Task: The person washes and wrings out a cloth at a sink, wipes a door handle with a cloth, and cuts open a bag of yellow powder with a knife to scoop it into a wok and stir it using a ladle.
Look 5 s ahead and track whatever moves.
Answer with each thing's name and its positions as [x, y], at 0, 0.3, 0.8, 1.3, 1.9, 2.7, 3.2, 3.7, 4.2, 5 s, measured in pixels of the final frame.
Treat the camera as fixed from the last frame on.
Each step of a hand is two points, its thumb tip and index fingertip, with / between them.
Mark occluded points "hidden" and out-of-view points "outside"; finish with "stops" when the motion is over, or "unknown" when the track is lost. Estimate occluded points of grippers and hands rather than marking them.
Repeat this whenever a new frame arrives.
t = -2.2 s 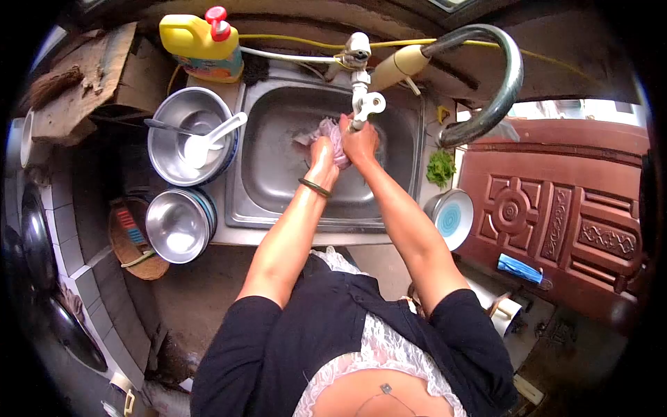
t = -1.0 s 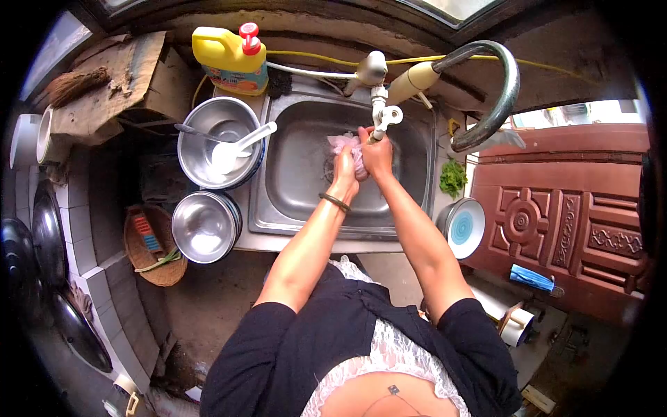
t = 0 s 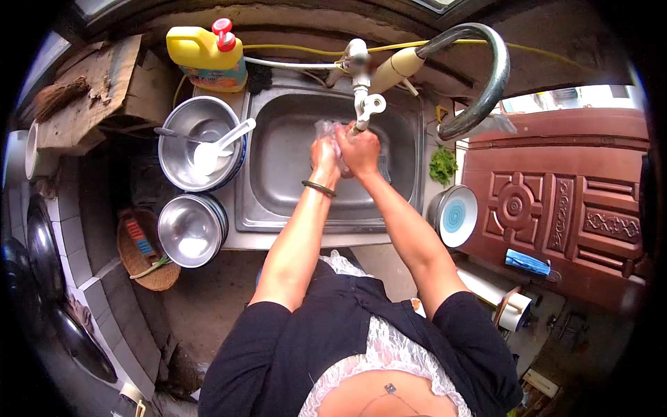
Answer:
pink cloth: [335, 142] [342, 151] [329, 144] [325, 139] [335, 153] [346, 162] [334, 156] [339, 140] [341, 148] [339, 122]
left hand: [329, 131]/[340, 132] [332, 136]/[344, 128] [315, 124]/[338, 133] [324, 139]/[332, 142] [320, 130]/[340, 135] [329, 131]/[347, 136] [297, 122]/[346, 130] [336, 128]/[354, 130] [325, 123]/[360, 143] [350, 152]/[342, 152]
right hand: [332, 132]/[343, 137] [338, 119]/[348, 127] [323, 172]/[320, 162] [320, 144]/[327, 148] [340, 163]/[337, 151] [337, 127]/[344, 124] [326, 145]/[328, 123] [336, 127]/[339, 114] [341, 123]/[333, 125] [336, 120]/[340, 122]

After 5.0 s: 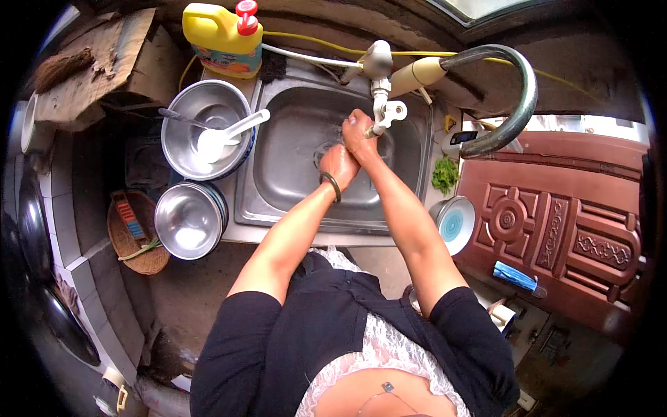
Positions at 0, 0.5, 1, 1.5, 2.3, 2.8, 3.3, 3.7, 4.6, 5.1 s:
pink cloth: [351, 121] [358, 147] [352, 119] [345, 153] [353, 163] [347, 163] [358, 162] [342, 146] [364, 143] [371, 151]
left hand: [359, 153]/[350, 152] [360, 147]/[374, 154] [361, 153]/[354, 155] [355, 167]/[353, 153] [330, 151]/[341, 141] [311, 145]/[324, 139] [310, 160]/[322, 137] [332, 160]/[343, 138] [346, 144]/[340, 138] [331, 126]/[328, 121]
right hand: [349, 119]/[352, 122] [350, 127]/[333, 115] [341, 115]/[338, 118] [362, 150]/[357, 144] [393, 161]/[386, 161] [394, 164]/[393, 161] [432, 166]/[424, 161] [369, 174]/[376, 155] [391, 151]/[391, 149] [424, 152]/[426, 145]

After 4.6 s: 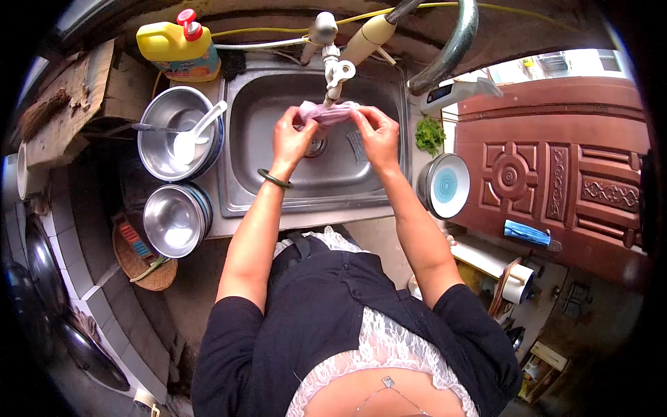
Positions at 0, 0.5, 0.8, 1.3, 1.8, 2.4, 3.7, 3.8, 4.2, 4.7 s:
pink cloth: [327, 113] [334, 118] [334, 124] [324, 120] [298, 121] [299, 113] [313, 127] [312, 124] [314, 118] [316, 106]
left hand: [311, 119]/[305, 114] [291, 104]/[289, 100] [282, 99]/[281, 97] [279, 91]/[274, 97] [249, 90]/[243, 98] [255, 87]/[250, 97] [292, 112]/[309, 112] [291, 105]/[312, 102] [296, 101]/[324, 104] [338, 124]/[331, 124]
right hand: [354, 114]/[354, 112] [386, 107]/[388, 99] [387, 112]/[399, 99] [379, 119]/[379, 116] [337, 91]/[328, 99] [329, 90]/[318, 94] [305, 107]/[313, 114] [308, 94]/[309, 99] [301, 102]/[295, 93] [295, 84]/[304, 96]

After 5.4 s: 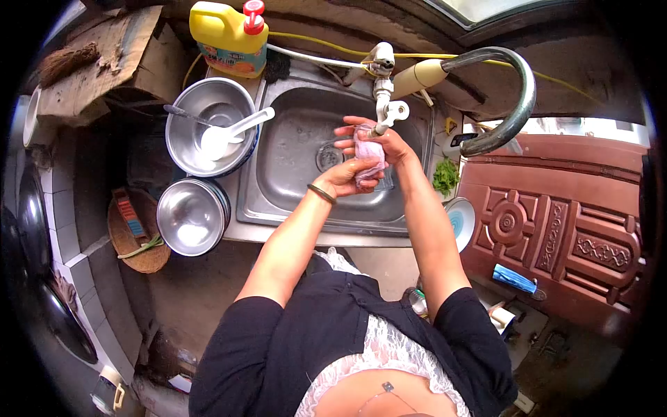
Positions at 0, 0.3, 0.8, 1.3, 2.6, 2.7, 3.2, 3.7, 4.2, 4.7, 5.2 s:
pink cloth: [369, 155] [372, 160] [373, 183] [368, 188] [455, 325] [459, 337] [477, 330] [528, 279] [545, 212] [556, 146] [557, 116]
left hand: [375, 159]/[385, 166] [385, 174]/[375, 176] [377, 189]/[371, 192] [376, 211]/[367, 208] [449, 316]/[448, 315] [455, 324]/[451, 325] [476, 300]/[469, 301] [522, 285]/[525, 275] [556, 202]/[551, 203] [570, 137]/[568, 132] [561, 118]/[559, 115]
right hand: [362, 133]/[346, 122] [362, 119]/[365, 136] [371, 147]/[373, 159] [371, 161]/[380, 158] [463, 340]/[466, 338] [467, 353]/[468, 353] [484, 331]/[482, 330] [530, 278]/[528, 277] [549, 221]/[548, 220] [567, 161]/[566, 158] [559, 117]/[554, 113]

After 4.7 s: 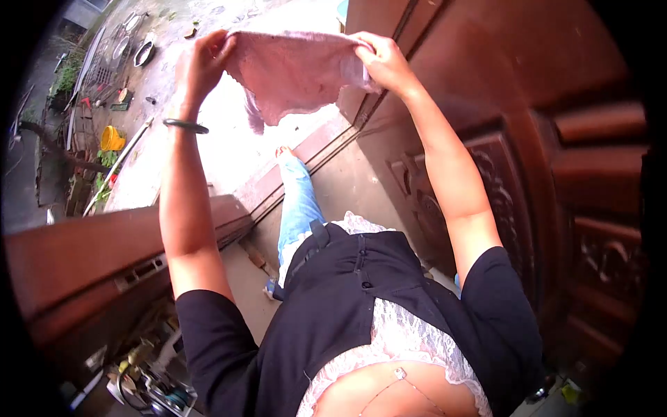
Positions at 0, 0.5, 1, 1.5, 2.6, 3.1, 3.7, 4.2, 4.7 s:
pink cloth: [295, 73] outside [310, 0] outside hidden hidden hidden hidden hidden
left hand: [237, 40]/[230, 39] outside outside outside [352, 167]/[354, 172] [386, 366]/[394, 383] outside outside outside
right hand: [358, 50]/[351, 44] outside outside outside [336, 322]/[342, 320] [310, 375]/[319, 378] [308, 401]/[313, 402] outside outside

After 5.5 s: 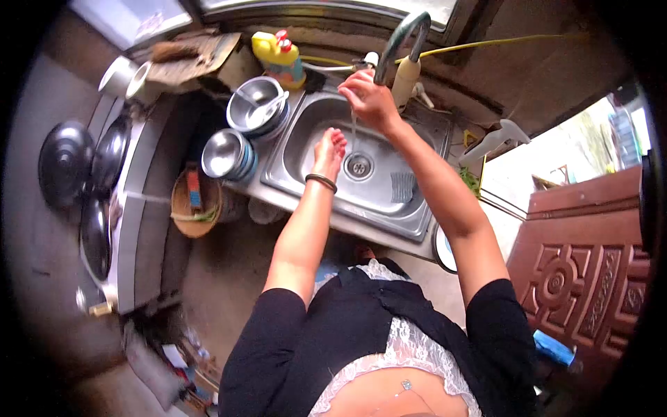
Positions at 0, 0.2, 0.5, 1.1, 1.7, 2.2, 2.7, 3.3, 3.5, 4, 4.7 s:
blue towel: [553, 347] [553, 347] [553, 347] [553, 347] [553, 347] [553, 347] [553, 347] [553, 347] [553, 347] [559, 362] [560, 357]
white tap handle: [360, 87] [360, 87] [360, 87] [360, 87] [341, 73] [409, 142] hidden hidden hidden hidden hidden
left hand: [331, 129]/[339, 133] [357, 113]/[366, 119] [363, 121]/[360, 116] [373, 123]/[375, 128] [341, 152]/[335, 146] [482, 233]/[479, 224] [556, 306]/[555, 294] [555, 300]/[552, 293] [557, 323]/[554, 319] [554, 355]/[551, 353] [556, 348]/[556, 352]
right hand: [345, 87]/[346, 83] [382, 95]/[374, 95] [366, 118]/[362, 125] [368, 105]/[378, 89] [343, 89]/[360, 79] [453, 333]/[460, 328] [450, 406]/[450, 404] [528, 368]/[527, 368] [540, 358]/[539, 358] [540, 367]/[538, 369] [565, 364]/[565, 361]

